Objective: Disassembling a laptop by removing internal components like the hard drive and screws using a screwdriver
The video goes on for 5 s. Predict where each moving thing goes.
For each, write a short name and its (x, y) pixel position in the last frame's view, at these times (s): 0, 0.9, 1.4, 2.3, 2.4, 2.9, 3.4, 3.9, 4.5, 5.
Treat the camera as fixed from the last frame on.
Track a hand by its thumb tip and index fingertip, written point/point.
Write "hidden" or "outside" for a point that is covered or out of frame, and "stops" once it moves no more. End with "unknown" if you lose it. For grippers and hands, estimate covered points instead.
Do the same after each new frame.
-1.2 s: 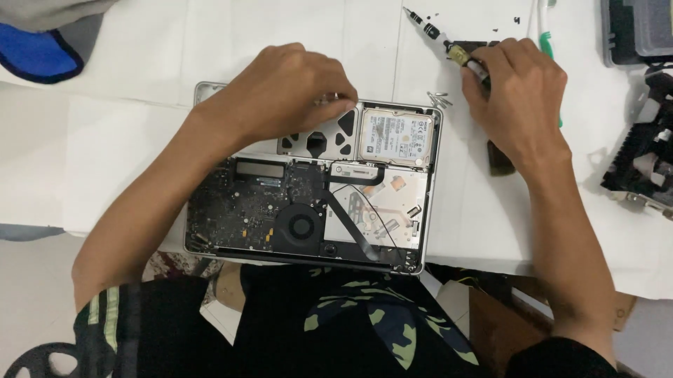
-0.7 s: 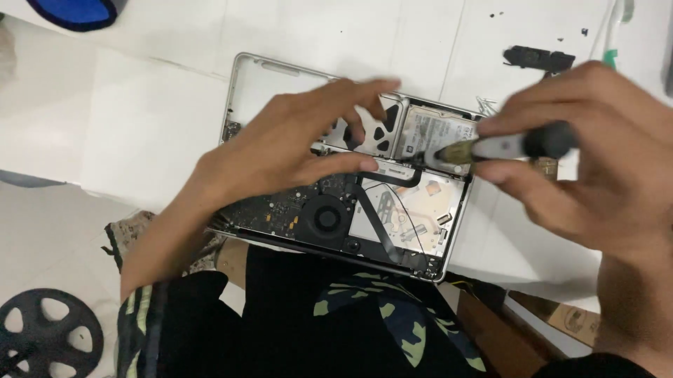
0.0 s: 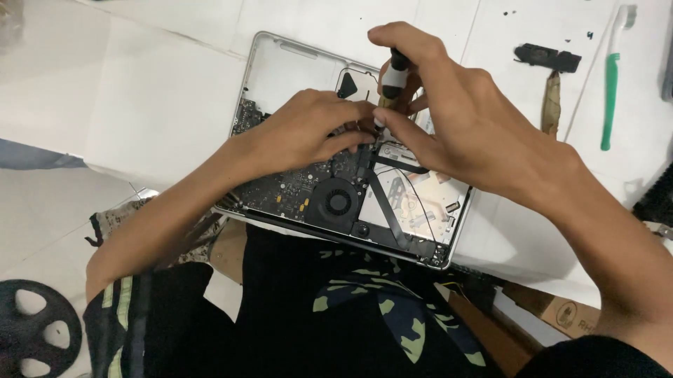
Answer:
precision screwdriver with black, grey and yellow handle: (391, 90) (391, 95) (373, 130) (584, 37) (554, 50) (525, 62) stops
left hand: (370, 144)/(377, 129) (366, 146)/(375, 124) (344, 141)/(354, 144) (392, 135)/(406, 123) (417, 127)/(441, 100) (433, 119)/(429, 89) (421, 114)/(435, 85) (422, 112)/(434, 83) (422, 110)/(429, 93) (422, 105)/(432, 88)
right hand: (385, 119)/(377, 36) (387, 115)/(377, 54) (407, 126)/(378, 140) (584, 50)/(607, 39) (553, 61)/(562, 47) (512, 82)/(520, 64) (438, 141)/(437, 99) (433, 149)/(434, 97) (461, 138)/(456, 87) (463, 143)/(458, 98)

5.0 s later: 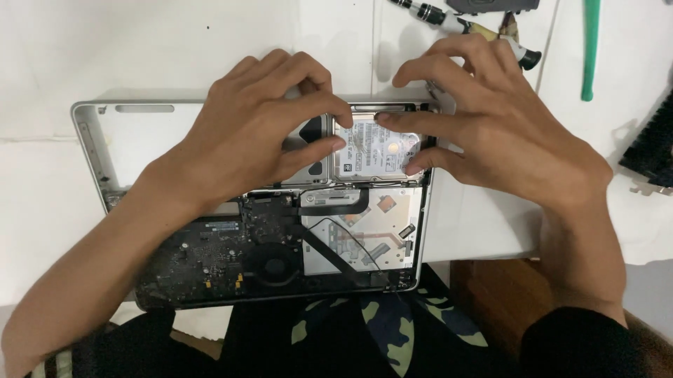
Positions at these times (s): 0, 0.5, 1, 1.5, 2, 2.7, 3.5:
left hand: (339, 140)/(343, 119) (343, 162)/(331, 100) (343, 155)/(334, 93) (344, 147)/(337, 94) (345, 145)/(340, 94) (341, 146)/(341, 94) (340, 130)/(341, 102)
right hand: (405, 166)/(382, 120) (376, 189)/(351, 122) (354, 176)/(340, 120) (403, 182)/(362, 122) (403, 184)/(367, 117) (400, 112)/(392, 99) (385, 175)/(362, 118)

